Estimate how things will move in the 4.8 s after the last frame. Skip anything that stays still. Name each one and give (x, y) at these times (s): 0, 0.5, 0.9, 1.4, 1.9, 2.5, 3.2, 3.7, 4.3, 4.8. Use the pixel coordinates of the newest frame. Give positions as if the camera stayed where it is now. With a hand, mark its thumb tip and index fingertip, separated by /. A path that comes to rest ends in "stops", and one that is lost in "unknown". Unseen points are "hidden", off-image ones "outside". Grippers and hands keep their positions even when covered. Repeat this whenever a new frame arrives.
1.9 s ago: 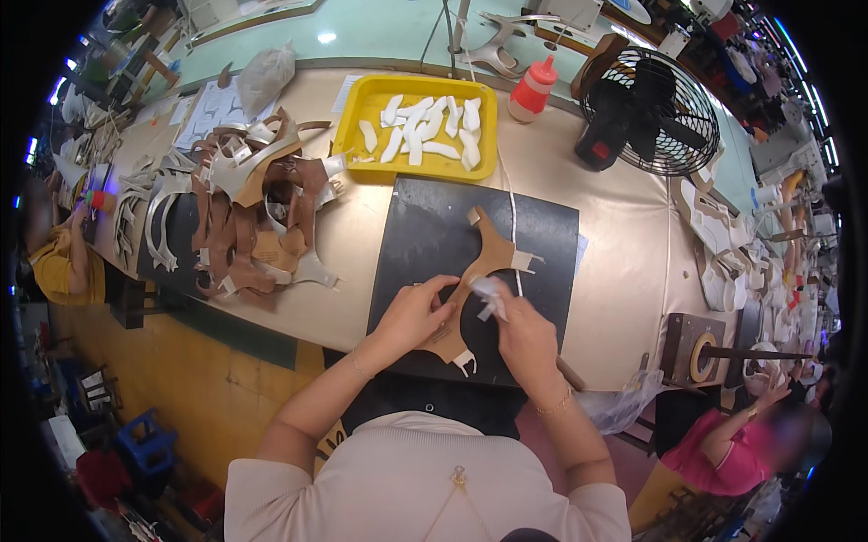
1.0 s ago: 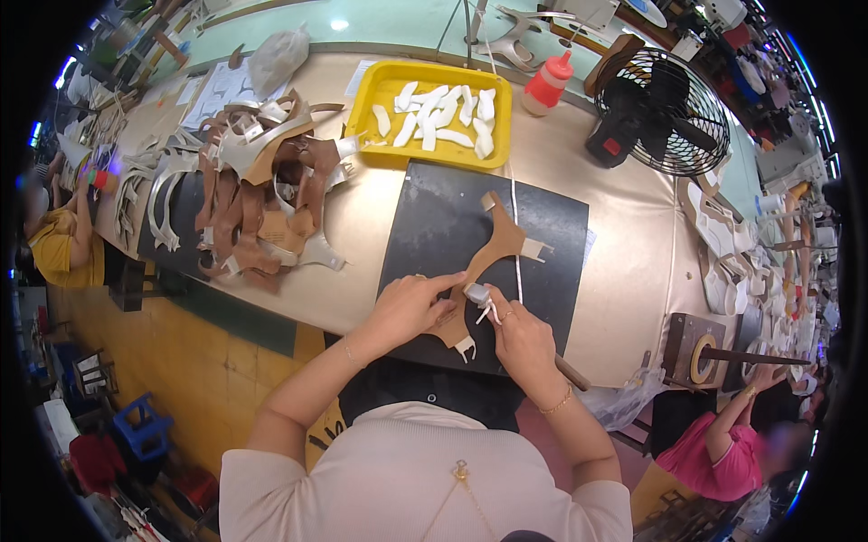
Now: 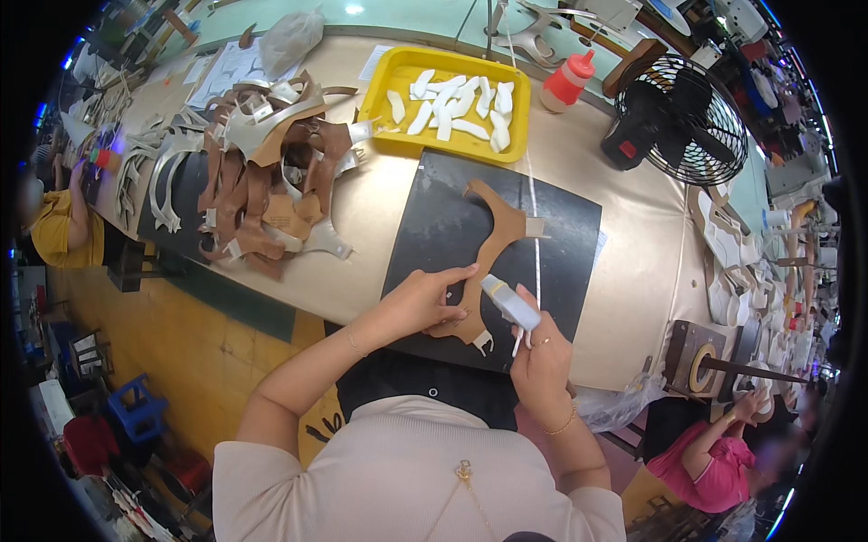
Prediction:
tan and silver leather sandal upper: (483, 259) (485, 258) (484, 269) (481, 271) (486, 242) (486, 243) (485, 241) (479, 241) stops
wooden-handled hammer with white cord: (532, 327) (524, 337) (536, 338) (525, 346) (529, 333) (525, 335) (530, 334) (537, 336) (532, 315) (532, 316)
left hand: (461, 318)/(476, 266) (465, 317)/(478, 266) (455, 327)/(469, 267) (437, 332)/(477, 296) (451, 324)/(491, 265) (452, 326)/(493, 264) (452, 326)/(493, 261) (461, 317)/(486, 253) unknown
right hand: (505, 321)/(509, 285) (504, 327)/(501, 288) (508, 337)/(512, 298) (504, 337)/(495, 302) (505, 331)/(505, 296) (509, 337)/(502, 301) (501, 325)/(496, 292) (517, 328)/(507, 296) (513, 303)/(502, 265) (513, 303)/(501, 268)

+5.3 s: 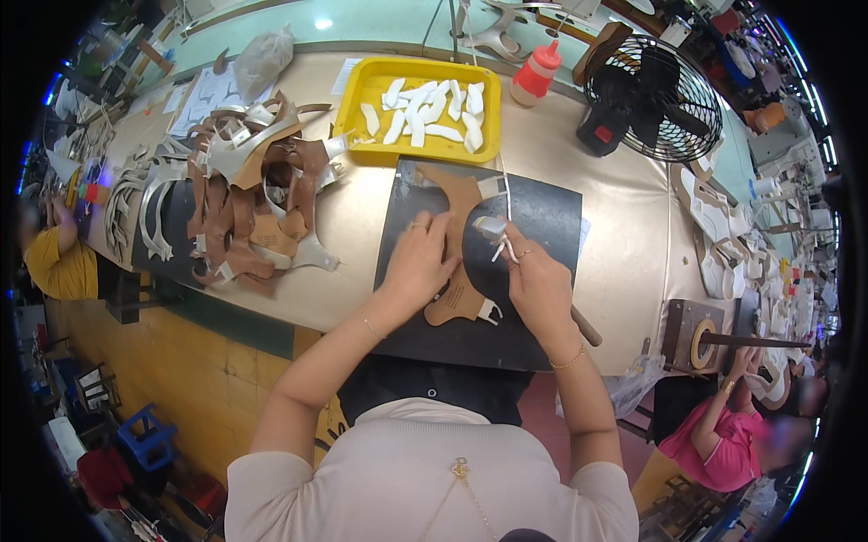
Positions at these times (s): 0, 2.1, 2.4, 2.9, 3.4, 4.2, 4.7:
tan and silver leather sandal upper: (456, 241) (448, 257) (442, 255) (441, 257) (441, 249) (441, 248) (433, 252)
wooden-handled hammer with white cord: (529, 267) (520, 285) (507, 291) (505, 287) (495, 300) (507, 273) (568, 271)
left hand: (455, 259)/(451, 220) (429, 274)/(443, 248) (433, 269)/(432, 251) (423, 278)/(445, 244) (427, 278)/(444, 246) (424, 282)/(444, 221) (427, 293)/(424, 233)
right hand: (508, 254)/(505, 214) (492, 270)/(488, 239) (477, 278)/(471, 245) (477, 281)/(471, 247) (464, 288)/(455, 253) (478, 268)/(469, 232) (542, 260)/(546, 232)

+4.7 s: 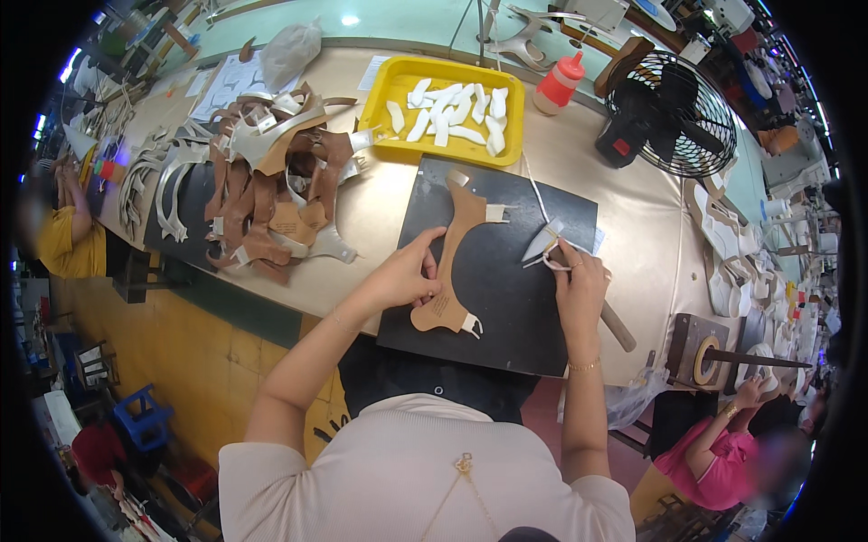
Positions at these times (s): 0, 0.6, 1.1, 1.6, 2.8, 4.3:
tan and silver leather sandal upper: (449, 251) (443, 276) (431, 297) (427, 295) (422, 293) (463, 261)
wooden-handled hammer with white cord: (580, 278) (572, 279) (563, 276) (525, 285) (529, 299) (574, 263)
left hand: (441, 291)/(441, 232) (430, 313)/(441, 256) (418, 330)/(438, 274) (413, 326)/(434, 273) (404, 323)/(432, 268) (481, 317)/(492, 308)
right hand: (555, 266)/(561, 239) (514, 306)/(527, 273) (545, 266)/(550, 246) (501, 269)/(498, 245) (494, 291)/(492, 264) (488, 348)/(495, 320)

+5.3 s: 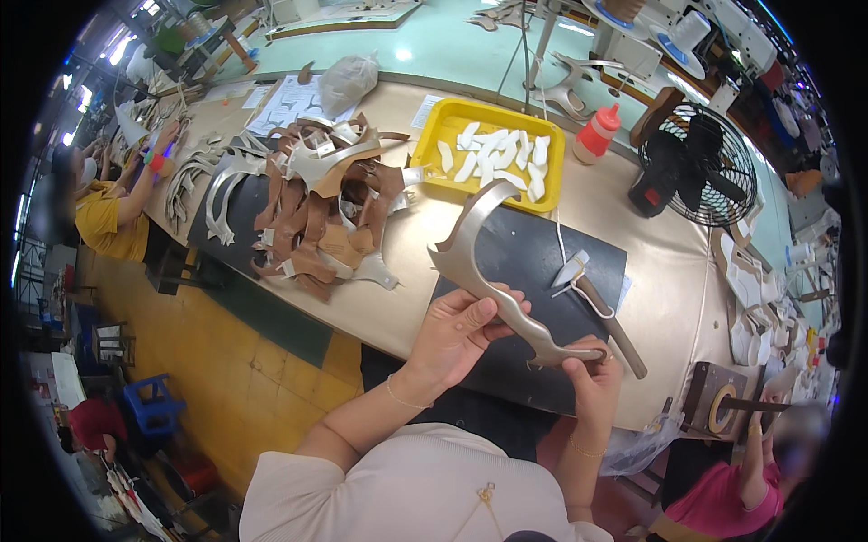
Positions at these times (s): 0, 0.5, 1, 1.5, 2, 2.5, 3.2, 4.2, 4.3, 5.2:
tan and silver leather sandal upper: (496, 298) (488, 308) (483, 251) (448, 18) (435, 70) stops
brown and silver leather sandal upper: hidden hidden hidden hidden hidden hidden (333, 225) (392, 207) (431, 168) (445, 298)
left hand: (481, 305)/(499, 287) (459, 280)/(477, 270) (466, 261)/(473, 254) (432, 15)/(440, 18) (365, 190)/(362, 185) (329, 209)/(309, 199) (309, 204)/(315, 196) (349, 227)/(345, 203) (348, 223)/(341, 197) (450, 293)/(453, 289)
right hand: (562, 359)/(563, 351) (558, 363)/(566, 330) (520, 371)/(525, 344) (503, 368)/(506, 345) (500, 364)/(500, 338) (486, 342)/(481, 310) (337, 243)/(345, 229) (403, 208)/(397, 204) (458, 180)/(441, 167) (496, 187)/(502, 176)

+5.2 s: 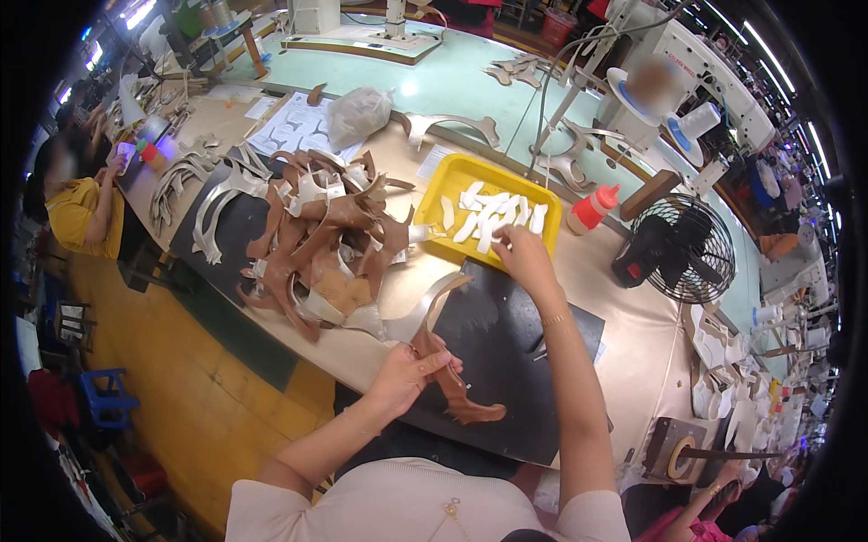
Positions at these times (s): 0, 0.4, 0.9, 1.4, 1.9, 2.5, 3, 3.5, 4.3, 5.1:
brown and silver leather sandal upper: (437, 355) (434, 376) (449, 370) (485, 391) (482, 384) (483, 375) (471, 382) (464, 385) (456, 374) (452, 381)
white foam pad: hidden (501, 223) (525, 319) (521, 385) (510, 383) (511, 370) (508, 382) (504, 382) (498, 381) (493, 388)
left hand: (443, 352)/(444, 347) (437, 369)/(446, 371) (445, 369)/(453, 365) (488, 403)/(496, 373) (487, 390)/(492, 357) (482, 393)/(487, 354) (488, 402)/(485, 358) (486, 403)/(486, 368) (474, 384)/(481, 359) (473, 393)/(476, 362)
right hand: (492, 250)/(499, 239) (491, 231)/(503, 218) (533, 334)/(526, 306) (530, 409)/(534, 392) (606, 424)/(578, 395) (512, 414)/(532, 405) (512, 412)/(531, 407) (510, 414)/(527, 406) (506, 415)/(529, 400) (502, 423)/(519, 402)

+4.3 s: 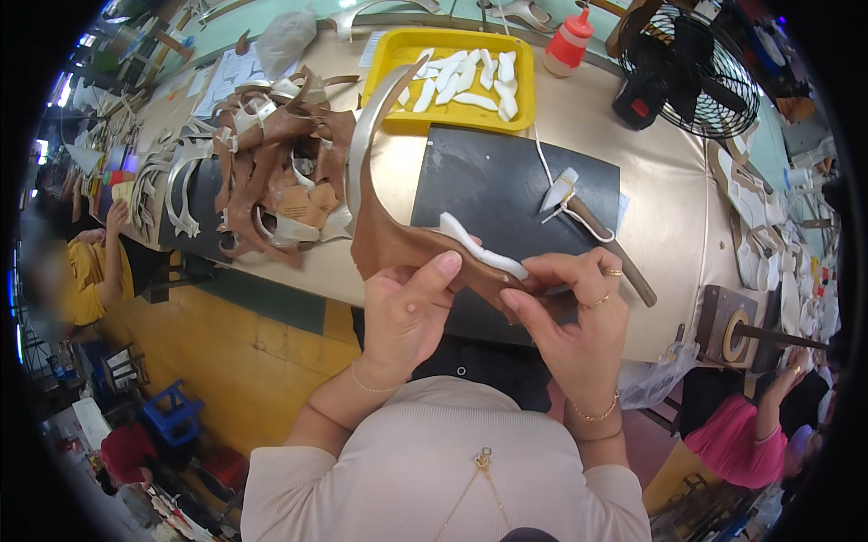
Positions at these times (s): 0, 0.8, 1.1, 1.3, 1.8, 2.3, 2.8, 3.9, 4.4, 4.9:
brown and silver leather sandal upper: (420, 251) (418, 262) (419, 262) (419, 265) (450, 264) (447, 268) (445, 257) (483, 249) (502, 226) (506, 228)
white foam pad: (479, 249) (475, 260) (477, 266) (483, 274) (512, 282) (509, 288) (503, 293) (488, 233) hidden hidden
left hand: (445, 259)/(453, 226) (446, 271)/(446, 231) (447, 273)/(448, 233) (456, 279)/(455, 239) (479, 292)/(470, 247) (474, 297)/(478, 250) (459, 273)/(482, 258) (473, 255)/(488, 235) (490, 262)/(498, 240) (489, 275)/(511, 241)
right hand: (502, 294)/(525, 268) (499, 306)/(514, 273) (500, 310)/(514, 281) (506, 313)/(522, 295) (497, 325)/(514, 269) (496, 323)/(502, 266) (496, 323)/(517, 304) (514, 252)/(518, 249) (513, 239)/(517, 237) (506, 231)/(528, 244)

